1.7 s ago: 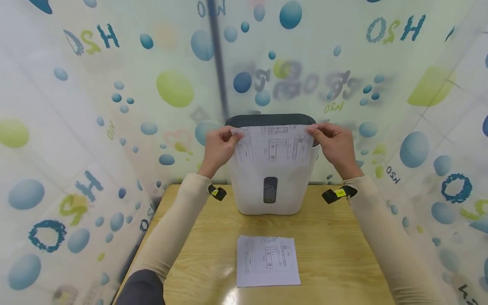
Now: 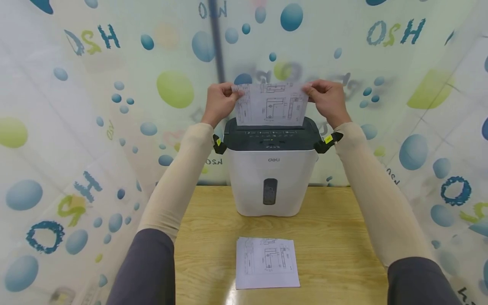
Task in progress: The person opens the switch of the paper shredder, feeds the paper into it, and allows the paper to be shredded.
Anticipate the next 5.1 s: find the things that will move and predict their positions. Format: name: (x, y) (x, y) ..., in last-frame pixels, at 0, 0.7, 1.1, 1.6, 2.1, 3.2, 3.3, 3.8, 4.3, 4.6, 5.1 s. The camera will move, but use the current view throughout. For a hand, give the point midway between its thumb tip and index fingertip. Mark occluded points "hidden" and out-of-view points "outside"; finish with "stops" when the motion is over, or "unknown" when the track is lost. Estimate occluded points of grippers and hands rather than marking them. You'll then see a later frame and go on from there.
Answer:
printed paper sheet: (271, 105) (271, 110) (270, 114) (271, 118) (272, 121) (270, 127) (270, 127) hidden hidden hidden hidden
left hand: (238, 93) (240, 98) (237, 104) (242, 108) (238, 114) (243, 103) (242, 100) (232, 102) (226, 124) (222, 138) (220, 161)
right hand: (298, 88) (296, 93) (295, 97) (297, 103) (296, 108) (290, 104) (291, 102) (296, 109) (304, 129) (309, 139) (312, 163)

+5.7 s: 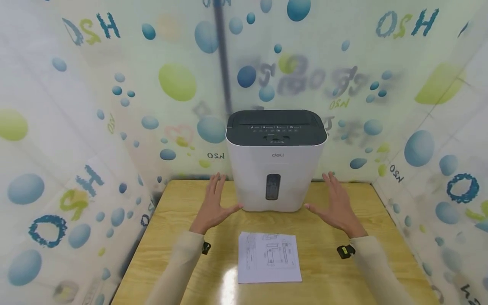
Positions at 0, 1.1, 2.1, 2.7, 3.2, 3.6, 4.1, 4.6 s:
right hand: (312, 190) (276, 247) (273, 252) (272, 250) (275, 247) (275, 243) (282, 246) (285, 243)

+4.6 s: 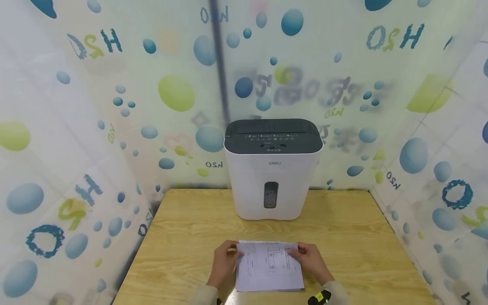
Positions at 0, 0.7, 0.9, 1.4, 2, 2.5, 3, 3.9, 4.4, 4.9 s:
printed paper sheet: (268, 264) (270, 258) (270, 255) (269, 241) (268, 219) (267, 199) (269, 178) (274, 143) (276, 123) (276, 109)
left hand: (238, 249) (239, 245) (240, 242) (237, 230) (235, 208) (233, 188) (234, 165) (237, 128) (238, 108) (240, 95)
right hand: (283, 251) (286, 242) (287, 239) (286, 226) (284, 206) (287, 186) (292, 166) (300, 129) (302, 107) (301, 97)

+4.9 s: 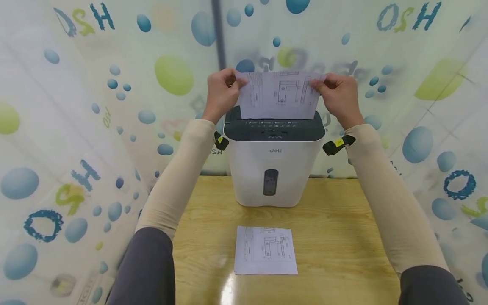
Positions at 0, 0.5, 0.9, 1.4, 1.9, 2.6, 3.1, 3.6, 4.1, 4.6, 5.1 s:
printed paper sheet: (279, 96) (278, 94) (277, 96) (276, 101) (275, 108) (274, 113) (274, 115) hidden hidden hidden hidden
left hand: (240, 80) (241, 80) (241, 84) (242, 90) (241, 96) (241, 107) (244, 107) (244, 103) (237, 101) (227, 112) (219, 128)
right hand: (306, 83) (303, 81) (301, 83) (299, 88) (299, 99) (297, 109) (296, 108) (296, 108) (299, 110) (309, 116) (316, 131)

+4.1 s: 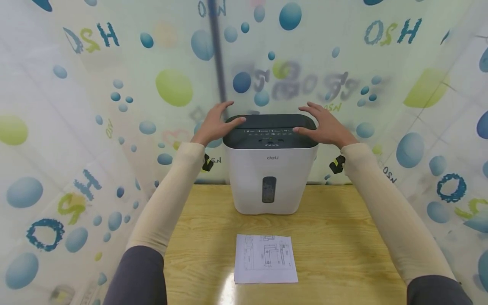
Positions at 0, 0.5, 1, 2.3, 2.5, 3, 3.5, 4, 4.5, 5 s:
left hand: (235, 110) (225, 120) (218, 136) (223, 197) (227, 206) (239, 230) (248, 247) (250, 253) stops
right hand: (294, 118) (303, 123) (310, 137) (304, 192) (300, 201) (283, 226) (272, 244) (272, 248) (272, 250) (273, 245)

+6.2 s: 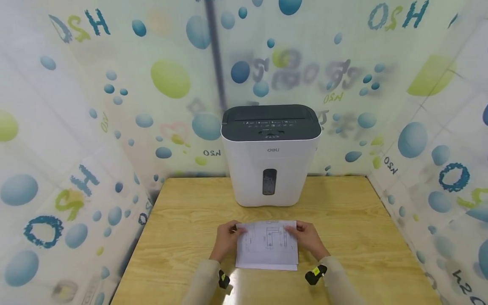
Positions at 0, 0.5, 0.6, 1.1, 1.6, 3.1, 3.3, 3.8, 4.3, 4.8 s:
printed paper sheet: (267, 243) (268, 236) (268, 235) (268, 224) (268, 210) (266, 175) (265, 171) (267, 159) (270, 142) (271, 125)
left hand: (241, 229) (240, 223) (239, 222) (239, 212) (238, 198) (231, 164) (231, 158) (233, 143) (234, 126) (233, 108)
right hand: (281, 228) (284, 223) (283, 222) (284, 210) (285, 197) (288, 166) (289, 162) (294, 148) (297, 132) (298, 111)

